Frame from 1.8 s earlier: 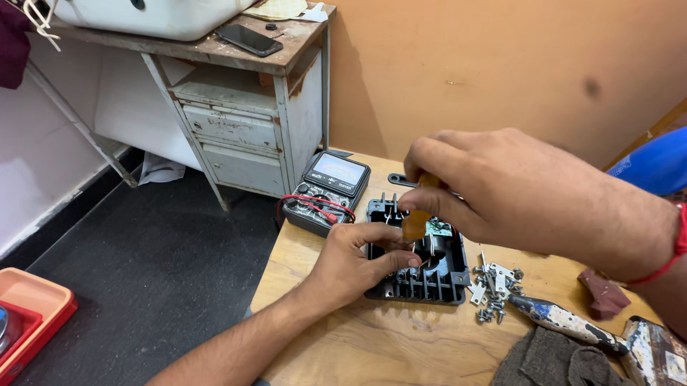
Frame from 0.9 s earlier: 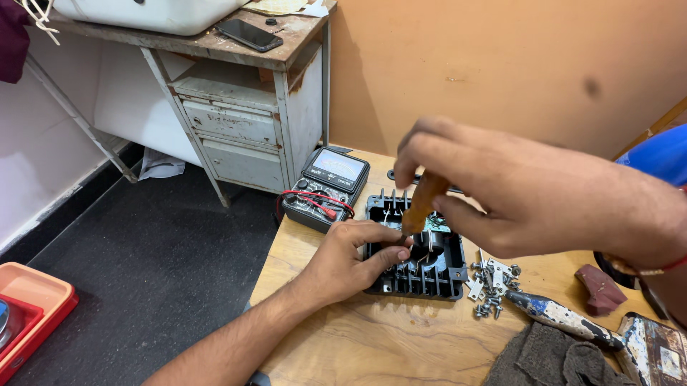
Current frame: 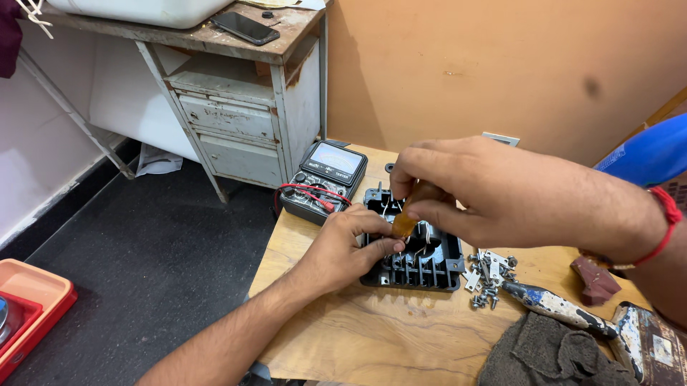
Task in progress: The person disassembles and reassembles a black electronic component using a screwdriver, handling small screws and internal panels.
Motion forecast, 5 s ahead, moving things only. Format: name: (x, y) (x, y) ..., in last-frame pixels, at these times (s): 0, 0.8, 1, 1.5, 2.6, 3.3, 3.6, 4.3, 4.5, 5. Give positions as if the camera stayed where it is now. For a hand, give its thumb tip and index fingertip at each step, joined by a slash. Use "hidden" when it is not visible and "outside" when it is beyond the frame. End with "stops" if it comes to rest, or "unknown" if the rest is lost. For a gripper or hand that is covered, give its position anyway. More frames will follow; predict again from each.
amber-handled screwdriver: (407, 220) (523, 197) (527, 219) (537, 243) (590, 253) (439, 211) (423, 198) (413, 184) (416, 181) (426, 175)
left hand: (399, 248)/(397, 237) (379, 252)/(385, 246) (378, 252)/(382, 241) (386, 246)/(392, 241) (481, 232)/(477, 222) (377, 295)/(370, 247) (379, 291)/(372, 249) (378, 288)/(372, 247) (379, 288)/(375, 248) (378, 288)/(377, 253)
right hand: (418, 213)/(411, 193) (575, 180)/(583, 141) (579, 206)/(588, 170) (593, 233)/(602, 195) (669, 246)/(680, 217) (460, 193)/(474, 156) (439, 170)/(447, 131) (413, 143)/(420, 113) (415, 139)/(421, 117) (427, 126)/(437, 113)

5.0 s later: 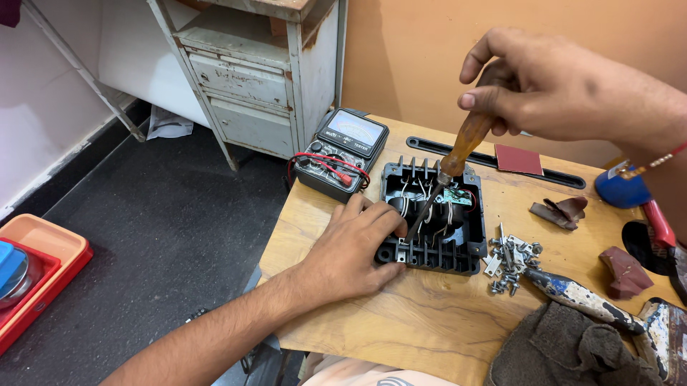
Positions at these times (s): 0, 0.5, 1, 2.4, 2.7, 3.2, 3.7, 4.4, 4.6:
amber-handled screwdriver: (459, 155) (464, 154) (438, 171) (432, 158) (461, 150) (570, 153) (569, 155) (441, 166) (445, 165)
left hand: (397, 272)/(398, 235) (398, 270)/(396, 229) (400, 269)/(397, 225) (399, 271)/(405, 234) (406, 273)/(425, 223) (492, 309)/(512, 240) (411, 295)/(420, 218) (395, 279)/(393, 227) (394, 276)/(395, 226)
right hand: (467, 100)/(478, 87) (479, 105)/(491, 77) (435, 132)/(453, 91) (424, 127)/(431, 126) (459, 109)/(468, 108) (569, 116)/(591, 109) (588, 124)/(629, 95) (409, 176)/(453, 136) (412, 176)/(453, 135)

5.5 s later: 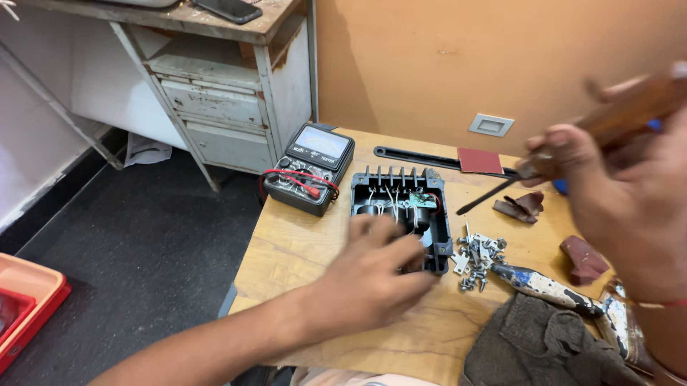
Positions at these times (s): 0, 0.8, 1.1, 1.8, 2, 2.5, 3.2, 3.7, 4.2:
amber-handled screwdriver: (558, 159) (614, 171) (629, 172) (619, 185) (476, 217) (464, 209) (492, 175) (619, 251) (596, 272)
black electronic component: (399, 220) (411, 227) (408, 226) (371, 187) (367, 204) (399, 200) (463, 198) (592, 136) (594, 158)
small square metal nut: hidden hidden hidden hidden hidden hidden (327, 229) (327, 229) (428, 229)
left hand: (422, 296)/(418, 289) (415, 299)/(436, 180) (400, 285)/(444, 188) (308, 157)/(375, 162) (300, 175)/(373, 170) (340, 164)/(413, 168) (377, 156)/(438, 177) (343, 263)/(313, 229) (434, 266)/(418, 235)
right hand: (567, 131)/(608, 100) (636, 137)/(652, 130) (618, 162)/(642, 153) (548, 186)/(571, 167) (448, 243)/(440, 179) (438, 281)/(440, 158) (478, 250)/(467, 130) (629, 165)/(572, 153) (664, 181)/(589, 167)

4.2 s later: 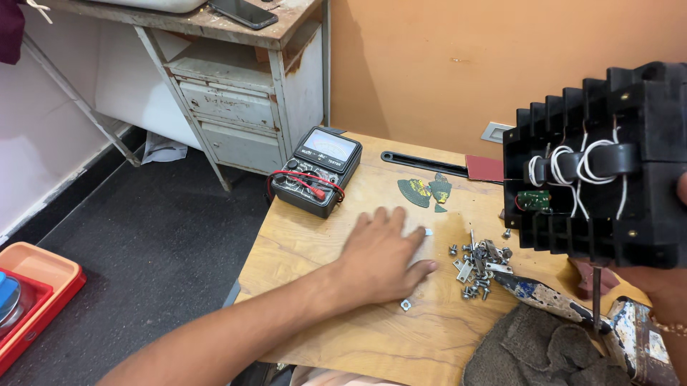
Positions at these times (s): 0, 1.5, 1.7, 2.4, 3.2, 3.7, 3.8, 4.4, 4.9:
amber-handled screwdriver: (597, 281) (609, 289) (600, 284) (436, 228) (557, 147) (552, 157) (548, 170) (563, 188) (560, 191)
black electronic component: (596, 166) (607, 176) (577, 177) (409, 237) (408, 237) (405, 246) stops
left hand: (432, 268)/(418, 238) (449, 223)/(442, 214) (410, 190)/(408, 186) (363, 241)/(360, 206) (382, 217)/(358, 200) (379, 222)/(358, 229) (378, 223)/(359, 230) (382, 222)/(367, 219) (380, 216)/(381, 216)
right hand: (667, 190)/(592, 175) outside/(604, 191) (652, 190)/(573, 195) (413, 297)/(412, 200) (634, 91)/(570, 152) (646, 116)/(567, 161) (651, 126)/(572, 169) outside/(586, 205) (670, 156)/(585, 206)

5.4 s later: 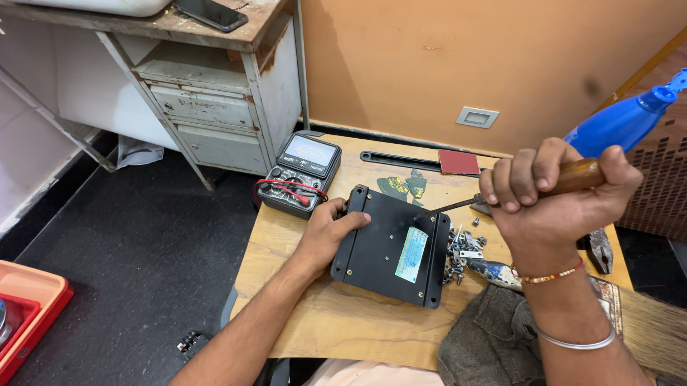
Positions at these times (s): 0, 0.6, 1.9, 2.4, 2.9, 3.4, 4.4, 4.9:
amber-handled screwdriver: (521, 190) (511, 192) (455, 174) (465, 184) (471, 175) (479, 180) (469, 184) (468, 179)
right hand: (622, 159)/(548, 201) (605, 156)/(532, 201) (461, 147)/(477, 129) (463, 168)/(473, 142) (472, 187)/(484, 137) (479, 150)/(516, 158) (486, 156)/(490, 132) (485, 164)/(502, 130)

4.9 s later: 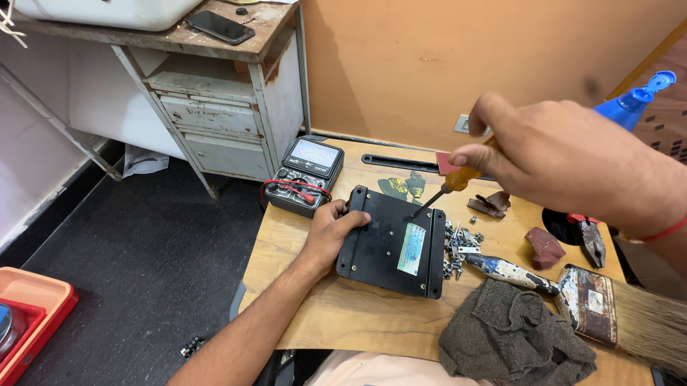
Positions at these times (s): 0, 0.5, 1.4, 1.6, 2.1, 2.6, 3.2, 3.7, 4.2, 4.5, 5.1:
amber-handled screwdriver: (462, 177) (463, 179) (468, 174) (464, 176) (467, 178) (466, 176) (471, 183) (522, 176) hidden hidden hidden
left hand: (364, 215)/(362, 220) (365, 214)/(361, 220) (366, 213)/(362, 221) (365, 213)/(361, 220) (364, 213)/(362, 221) (367, 214)/(363, 221) (365, 214)/(361, 221) (366, 214)/(363, 220) (368, 217)/(366, 214) (362, 219)/(368, 209) (358, 218)/(367, 207)
right hand: (476, 162)/(491, 132) (478, 172)/(498, 133) (484, 168)/(481, 133) (490, 170)/(473, 142) (470, 186)/(484, 124) (481, 181)/(475, 147) (477, 183)/(492, 145) (484, 162)/(485, 153) (418, 218)/(424, 213) (421, 220)/(426, 214) (478, 225)/(481, 215)

